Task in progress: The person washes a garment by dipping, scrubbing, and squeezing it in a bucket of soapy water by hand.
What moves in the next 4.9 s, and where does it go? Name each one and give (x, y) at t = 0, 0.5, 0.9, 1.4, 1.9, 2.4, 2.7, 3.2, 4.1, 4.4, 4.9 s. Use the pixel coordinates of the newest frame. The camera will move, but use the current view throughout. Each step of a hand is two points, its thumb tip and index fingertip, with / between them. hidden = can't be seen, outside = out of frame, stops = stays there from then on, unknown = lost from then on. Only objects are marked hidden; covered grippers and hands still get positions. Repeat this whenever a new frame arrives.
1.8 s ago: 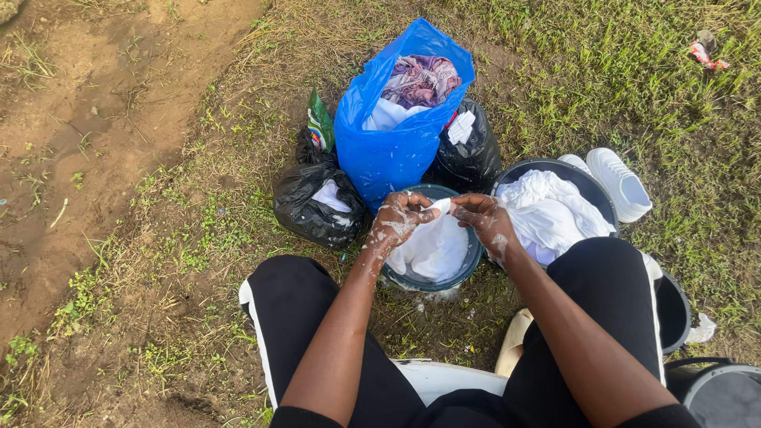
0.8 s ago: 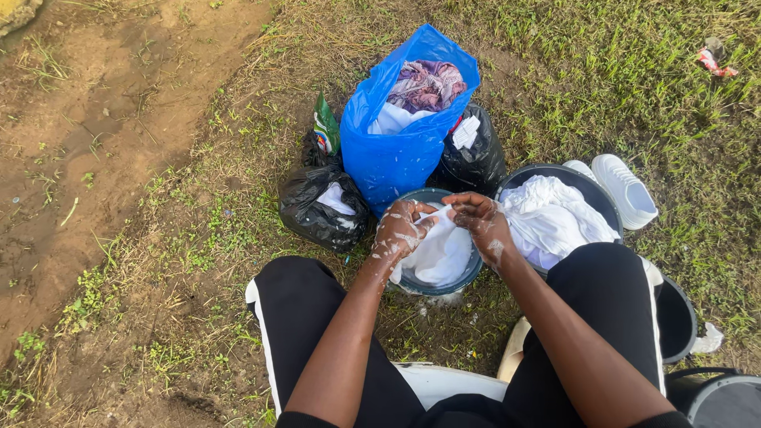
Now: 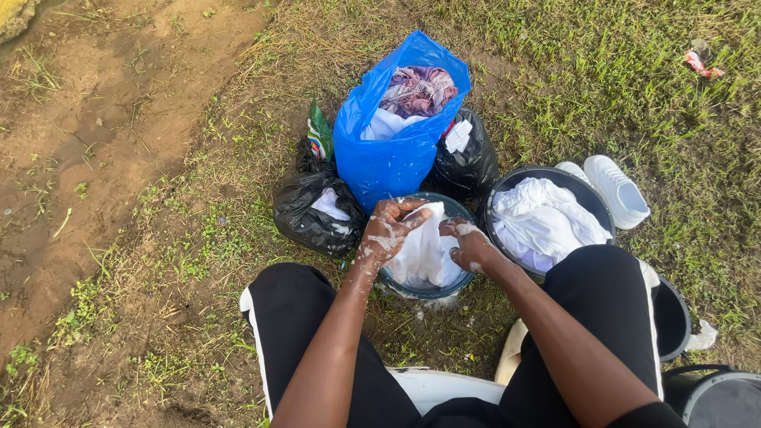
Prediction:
wet white garment: (424, 247) (424, 246) (418, 231) (420, 237) (432, 227) (439, 240) (444, 243) (442, 243) (443, 241) (433, 238) (443, 243)
left hand: (430, 215)/(430, 208) (424, 214)/(428, 204) (382, 188)/(385, 181) (370, 189)/(369, 185) (380, 196)/(379, 191) (414, 202)/(416, 201) (456, 236)/(441, 220) (436, 213)/(431, 206) (448, 233)/(437, 216) (431, 218)/(432, 210) (427, 218)/(426, 211)
right hand: (455, 247)/(440, 231) (444, 252)/(442, 235) (465, 234)/(480, 229) (476, 236)/(479, 227) (503, 189)/(502, 179) (463, 195)/(465, 189) (458, 215)/(456, 199) (468, 216)/(472, 207) (461, 216)/(461, 216) (436, 231)/(443, 222) (459, 226)/(446, 190)

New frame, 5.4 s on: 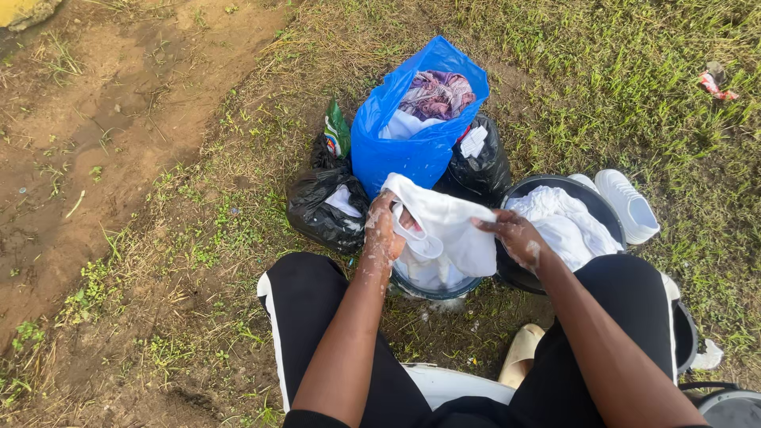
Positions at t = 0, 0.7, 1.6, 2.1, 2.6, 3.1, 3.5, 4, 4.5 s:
wet white garment: (442, 233) (435, 231) (433, 240) (455, 244) (465, 231) (450, 233) (437, 241) (429, 250) (445, 247)
left hand: (399, 198)/(408, 201) (400, 200)/(406, 206) (431, 212)/(443, 211) (422, 186)/(433, 202) (414, 214)/(426, 202) (401, 217)/(393, 204) (400, 190)/(397, 197) (419, 214)/(433, 214) (436, 212)/(447, 212)
right hand: (470, 227)/(474, 223) (458, 243)/(464, 221) (444, 247)/(447, 244) (469, 241)/(476, 227) (517, 202)/(510, 191) (511, 202)/(507, 179) (456, 242)/(463, 223) (412, 249)/(423, 217) (454, 210)/(455, 203)

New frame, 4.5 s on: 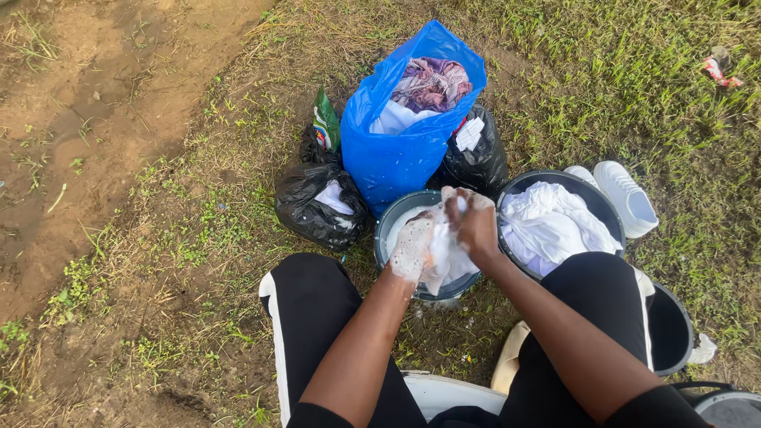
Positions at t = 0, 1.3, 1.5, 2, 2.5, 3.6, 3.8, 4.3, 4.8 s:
wet white garment: (441, 246) (444, 238) (445, 239) (449, 257) (460, 238) (458, 237) (457, 239) (444, 250) (436, 258)
left hand: (432, 210)/(444, 209) (407, 204)/(409, 198) (410, 204)/(412, 197) (440, 224)/(442, 215) (436, 245)/(432, 230) (429, 239)/(434, 227) (433, 235)/(434, 227) (438, 210)/(441, 208) (423, 217)/(440, 224)
right hand: (451, 209)/(452, 200) (479, 214)/(478, 207) (478, 212)/(476, 204) (447, 236)/(451, 223) (479, 203)/(474, 195) (483, 203)/(485, 192) (483, 202)/(481, 194) (444, 216)/(448, 205) (443, 208)/(443, 227)

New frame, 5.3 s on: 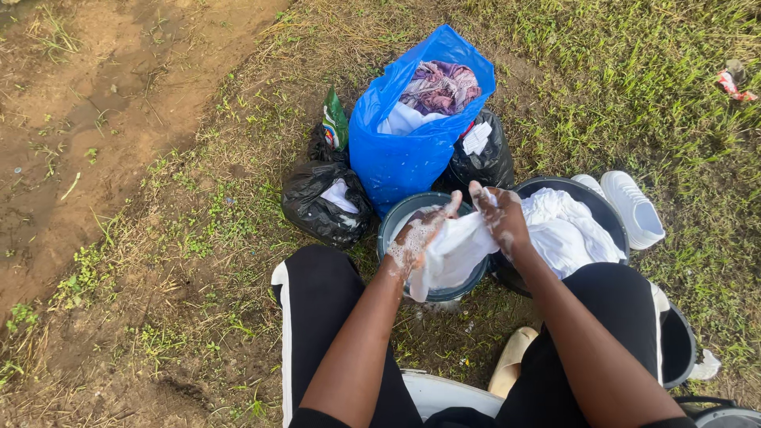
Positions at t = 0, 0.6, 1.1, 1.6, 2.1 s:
wet white garment: (453, 248) (440, 235) (424, 225) (445, 250) (460, 230)
left hand: (447, 227)/(454, 228) (419, 199)/(423, 195) (419, 209)/(431, 205) (437, 209)/(447, 212) (433, 217)/(438, 207)
right hand: (486, 183)/(474, 187) (471, 247)/(483, 228) (425, 238)/(436, 213) (440, 218)/(444, 215) (489, 200)/(484, 187)

